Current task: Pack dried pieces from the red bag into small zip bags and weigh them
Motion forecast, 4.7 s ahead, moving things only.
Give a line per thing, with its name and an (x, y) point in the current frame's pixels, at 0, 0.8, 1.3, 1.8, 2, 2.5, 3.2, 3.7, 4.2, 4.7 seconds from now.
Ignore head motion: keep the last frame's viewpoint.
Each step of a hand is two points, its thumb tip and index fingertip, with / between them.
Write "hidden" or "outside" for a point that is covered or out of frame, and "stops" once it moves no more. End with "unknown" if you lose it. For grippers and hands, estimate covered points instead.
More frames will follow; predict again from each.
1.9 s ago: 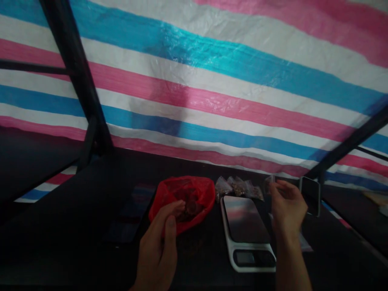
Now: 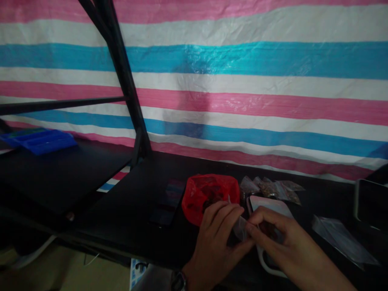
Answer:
small clear zip bag: (239, 224) (237, 235) (189, 214) (200, 220) (192, 212) (184, 204) (186, 199) (207, 211) (214, 212) (215, 216)
small clear plastic cup: (217, 202) (217, 202) (217, 202) (220, 203) (222, 204) (217, 203) (214, 205) (223, 196) (222, 207) (221, 210)
left hand: (251, 234)/(242, 210) (238, 232)/(241, 216) (200, 205)/(196, 202) (205, 214)/(205, 214) (204, 201)/(202, 207) (194, 191)/(194, 199) (192, 188)/(193, 193) (214, 211)/(206, 196) (218, 219)/(214, 198) (227, 228)/(218, 198)
right hand: (244, 223)/(248, 239) (236, 228)/(241, 237) (223, 204)/(214, 193) (223, 208)/(219, 196) (223, 210)/(218, 200) (227, 208)/(213, 200) (214, 212)/(203, 204) (223, 201)/(216, 191) (226, 212)/(214, 204) (223, 217)/(214, 206)

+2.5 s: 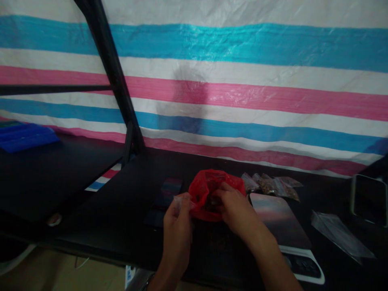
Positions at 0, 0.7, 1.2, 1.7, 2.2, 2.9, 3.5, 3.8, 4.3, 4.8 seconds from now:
small clear zip bag: (181, 205) (183, 200) (205, 211) (213, 212) (215, 216) (210, 212) (193, 203) (182, 207) (195, 212) (189, 206)
small clear plastic cup: (216, 202) (213, 205) (223, 195) (223, 207) (222, 211) (220, 206) (232, 191) (234, 205) (224, 211) (217, 205)
left hand: (192, 191)/(192, 199) (190, 187)/(191, 193) (213, 211)/(205, 195) (218, 219)/(213, 197) (228, 228)/(217, 197) (218, 219)/(218, 197) (202, 196)/(202, 192) (193, 197)/(186, 193) (211, 214)/(198, 199) (205, 209)/(194, 193)
right hand: (226, 207)/(212, 198) (213, 212)/(201, 204) (224, 200)/(216, 190) (227, 212)/(213, 204) (224, 218)/(214, 206) (225, 211)/(214, 201) (235, 196)/(223, 185) (244, 212)/(226, 203) (233, 218)/(220, 209) (219, 213)/(210, 202)

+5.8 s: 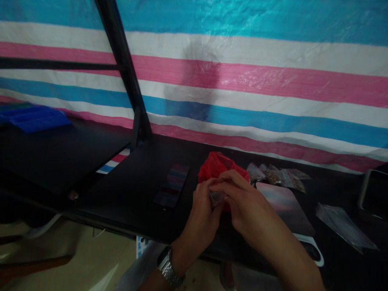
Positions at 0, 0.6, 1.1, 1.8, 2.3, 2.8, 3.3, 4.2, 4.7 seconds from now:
small clear zip bag: (214, 198) (200, 191) (189, 187) (194, 187) (215, 187) (215, 191) (202, 187) (196, 191) (197, 195)
small clear plastic cup: (218, 195) (223, 191) (225, 180) (223, 187) (227, 182) (219, 187) (228, 189) (226, 194) (228, 196)
left hand: (218, 200)/(218, 181) (208, 192)/(204, 183) (204, 184)/(197, 180) (210, 185)/(200, 177) (220, 190)/(218, 176) (221, 191)/(219, 175) (211, 189)/(204, 179) (206, 187)/(199, 181) (209, 190)/(200, 182)
right hand: (230, 200)/(203, 193) (232, 197)/(219, 188) (232, 186)/(219, 178) (223, 193)/(215, 184) (230, 189)/(225, 177) (226, 187)/(205, 184) (239, 193)/(222, 188) (240, 206)/(221, 196) (240, 211)/(222, 199)

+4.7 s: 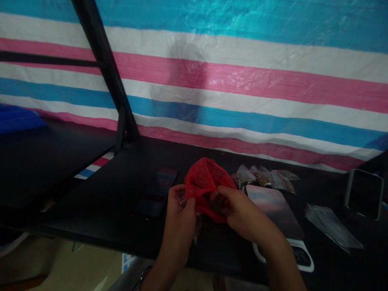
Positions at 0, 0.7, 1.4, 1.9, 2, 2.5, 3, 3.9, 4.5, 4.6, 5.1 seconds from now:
small clear zip bag: (184, 202) (197, 200) (184, 198) (181, 190) (182, 190) (176, 191) (181, 188) (208, 200) (194, 200) (192, 199) (186, 194)
red plastic bag of dried pieces: (210, 188) (211, 189) (211, 189) (209, 186) (210, 185) (207, 188) (212, 192) (215, 193) (215, 193) (215, 193) (216, 196)
small clear plastic cup: (217, 201) (208, 194) (226, 186) (214, 193) (213, 189) (212, 192) (211, 196) (221, 197) (225, 201) (215, 202) (218, 194)
left hand: (196, 196)/(187, 187) (208, 203)/(198, 184) (195, 192)/(190, 183) (197, 189)/(189, 181) (197, 187)/(190, 181) (197, 184)/(186, 178) (201, 186)/(188, 176) (213, 203)/(212, 185) (207, 197)/(196, 182) (200, 199)/(192, 181) (198, 187)/(189, 178)
right hand: (230, 217)/(210, 205) (214, 204)/(200, 190) (230, 194)/(215, 189) (219, 197)/(210, 186) (219, 191)/(210, 180) (218, 194)/(208, 183) (214, 200)/(207, 190) (229, 199)/(213, 193) (229, 200)/(212, 195) (225, 206)/(206, 200) (224, 199)/(210, 186)

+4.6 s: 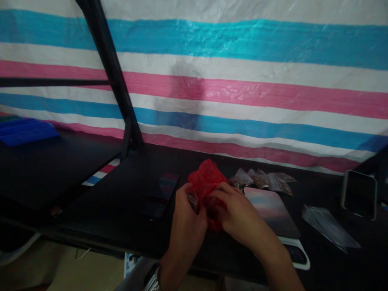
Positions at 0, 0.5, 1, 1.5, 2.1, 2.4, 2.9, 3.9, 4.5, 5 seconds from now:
small clear zip bag: (192, 200) (187, 196) (191, 189) (188, 191) (191, 189) (187, 188) (182, 189) (196, 189) (190, 189) (192, 190)
red plastic bag of dried pieces: (209, 192) (212, 196) (216, 196) (214, 198) (217, 199) (214, 202) (208, 199) (208, 199) (205, 198) (210, 205)
small clear plastic cup: (213, 203) (216, 196) hidden hidden hidden (222, 200) (217, 189) (216, 175) (209, 190) (218, 184)
left hand: (200, 201)/(192, 184) (198, 190)/(189, 181) (205, 190)/(192, 176) (208, 185)/(195, 179) (207, 189)/(201, 179) (201, 187)/(194, 177) (195, 188)/(180, 168) (202, 190)/(199, 172) (202, 190)/(193, 174) (200, 189)/(195, 178)
right hand: (223, 207)/(205, 201) (222, 200)/(209, 188) (231, 196)/(219, 186) (223, 199)/(215, 192) (221, 198)/(212, 189) (218, 199)/(209, 191) (217, 196)/(213, 184) (219, 181)/(213, 167) (211, 192)/(203, 187) (225, 184)/(216, 179)

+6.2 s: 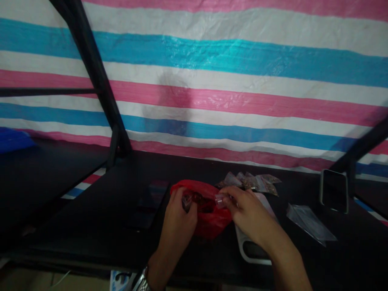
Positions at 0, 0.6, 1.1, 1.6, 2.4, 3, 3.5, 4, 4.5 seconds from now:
small clear zip bag: (187, 202) (196, 204) (194, 205) (194, 204) (191, 199) (206, 199) (199, 213) (200, 214) (199, 204)
red plastic bag of dried pieces: (203, 209) (196, 202) (201, 209) stops
small clear plastic cup: (222, 200) (210, 201) hidden hidden hidden hidden hidden hidden hidden
left hand: (191, 200)/(194, 192) (199, 209)/(199, 186) (194, 204)/(193, 196) (194, 208)/(194, 193) (196, 199)/(191, 183) (196, 200)/(195, 187) (196, 202)/(194, 199) (194, 204)/(193, 202) (188, 199)/(190, 191)
right hand: (225, 197)/(215, 197) (217, 206)/(202, 195) (215, 204)/(210, 195) (214, 203)/(208, 196) (210, 202)/(205, 199) (215, 192)/(207, 195) (207, 198)/(203, 203) (207, 200)/(203, 205) (209, 196)/(203, 198)

